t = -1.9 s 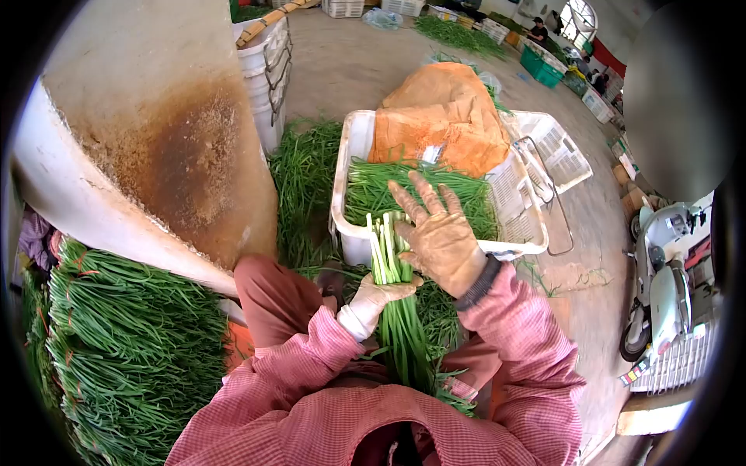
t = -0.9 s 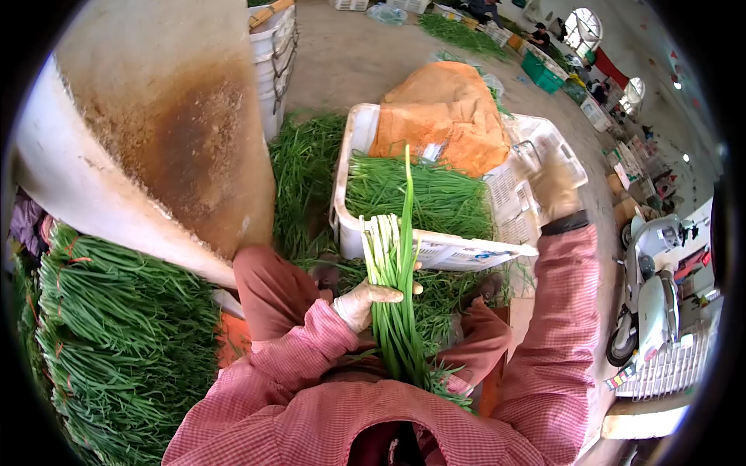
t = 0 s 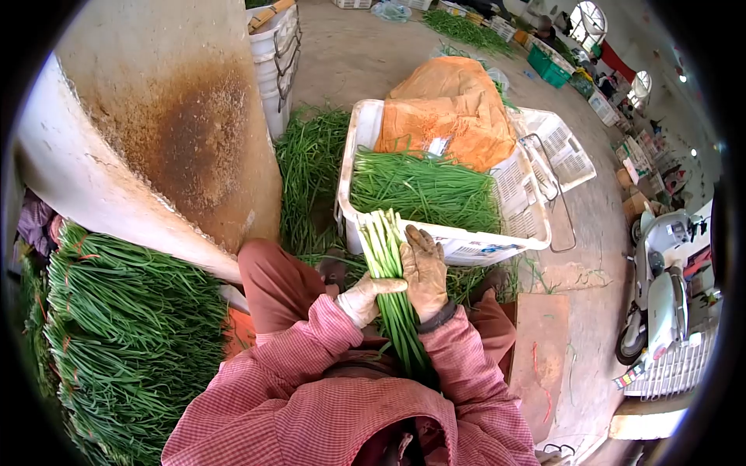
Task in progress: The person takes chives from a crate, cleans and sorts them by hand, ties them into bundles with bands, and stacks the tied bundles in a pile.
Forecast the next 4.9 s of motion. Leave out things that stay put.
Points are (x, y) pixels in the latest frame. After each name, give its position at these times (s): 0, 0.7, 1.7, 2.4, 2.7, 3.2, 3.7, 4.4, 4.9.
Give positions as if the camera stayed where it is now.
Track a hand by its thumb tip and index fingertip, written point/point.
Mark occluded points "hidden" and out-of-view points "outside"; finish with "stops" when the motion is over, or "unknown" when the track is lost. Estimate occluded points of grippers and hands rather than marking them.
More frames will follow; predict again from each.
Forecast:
bunch of green chives: (394, 294) (385, 254) (374, 303) (378, 327) (379, 332) (382, 328) (370, 318) (530, 331) (524, 386)
left hand: (402, 286)/(408, 263) (401, 272)/(405, 238) (361, 320)/(351, 285) (380, 352)/(404, 336) (386, 355)/(408, 331) (388, 352)/(390, 332) (389, 336)/(394, 313) (551, 333)/(544, 307) (372, 162)/(365, 150)
right hand: (402, 250)/(405, 234) (411, 279)/(416, 258) (394, 286)/(369, 270) (553, 248)/(513, 221) (520, 258)/(470, 237) (424, 296)/(426, 278) (460, 283)/(472, 278) (542, 319)/(546, 309) (542, 358)/(558, 350)

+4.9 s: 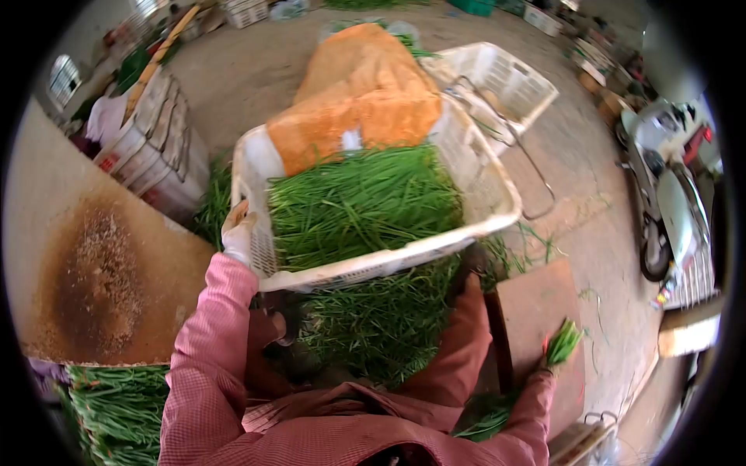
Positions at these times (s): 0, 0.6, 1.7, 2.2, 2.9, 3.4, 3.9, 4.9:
bunch of green chives: hidden hidden (406, 160) (398, 152) (390, 123) (264, 242) (215, 315) (251, 399)
left hand: (253, 214)/(246, 202) (245, 217)/(229, 196) (396, 166)/(392, 153) (389, 174)/(389, 151) (323, 159)/(313, 130) (223, 288)/(182, 211) (228, 357)/(220, 307) (250, 435)/(238, 408)
right hand: (552, 339)/(569, 327) (444, 202)/(440, 185) (472, 203)/(477, 194) (408, 140)/(437, 131) (448, 91)/(450, 92) (157, 277)/(152, 219) (194, 336)/(201, 300) (348, 336)/(357, 329)

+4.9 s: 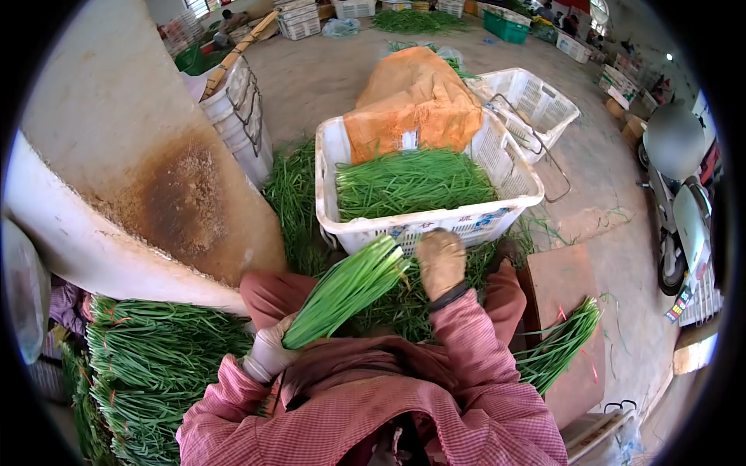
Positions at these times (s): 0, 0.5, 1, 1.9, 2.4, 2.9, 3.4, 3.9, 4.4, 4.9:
bunch of green chives: (326, 305) (318, 320) (310, 325) (325, 317) (323, 317) (325, 318) (337, 331) (352, 341) (352, 342) (327, 328)
left hand: (314, 346)/(310, 315) (299, 381)/(305, 363) (300, 384)/(304, 363) (316, 359)/(316, 349) (317, 382)/(328, 359) (316, 382)/(326, 358) (319, 387)/(328, 364) stops
right hand: (422, 247)/(427, 246) (464, 226)/(460, 226) (431, 251)/(426, 257) (385, 262)/(389, 260) (388, 278)/(388, 251) (393, 280)/(394, 248) (395, 289)/(388, 262) (376, 297)/(378, 294) (383, 306)/(376, 297) (411, 278)/(416, 264)

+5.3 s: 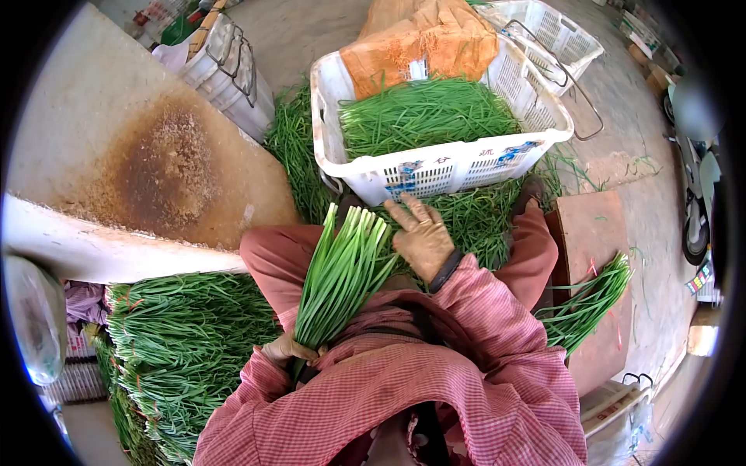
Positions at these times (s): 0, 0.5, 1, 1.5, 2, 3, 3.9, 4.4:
bunch of green chives: (332, 288) (329, 288) (366, 280) (370, 281) (392, 271) (399, 247) (606, 304) (575, 310)
left hand: (320, 361)/(332, 338) (309, 354)/(319, 331) (325, 335)/(304, 270) (360, 315)/(374, 291) (380, 317)/(393, 280) (409, 291)/(411, 265) (396, 183)/(391, 153) (327, 147)/(311, 134)
right hand: (397, 250)/(401, 245) (440, 215)/(443, 195) (408, 223)/(377, 217) (474, 221)/(435, 224) (383, 272)/(398, 245) (491, 220)/(503, 214) (604, 293)/(618, 303) (616, 208)/(631, 194)

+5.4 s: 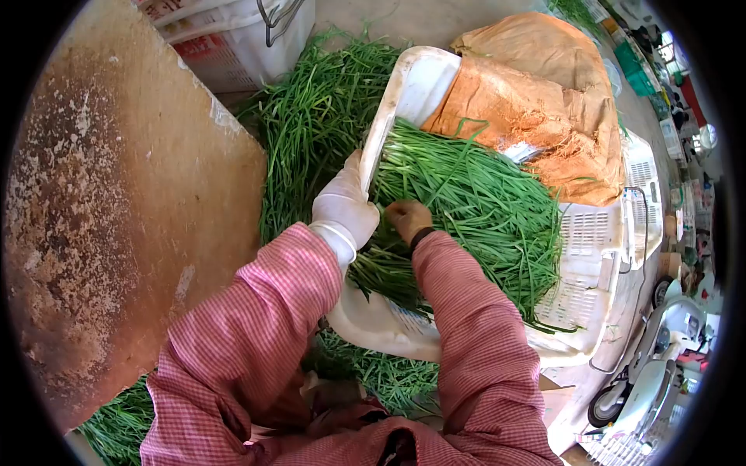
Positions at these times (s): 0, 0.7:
right hand: (389, 214)/(389, 211) (396, 294)/(393, 256)

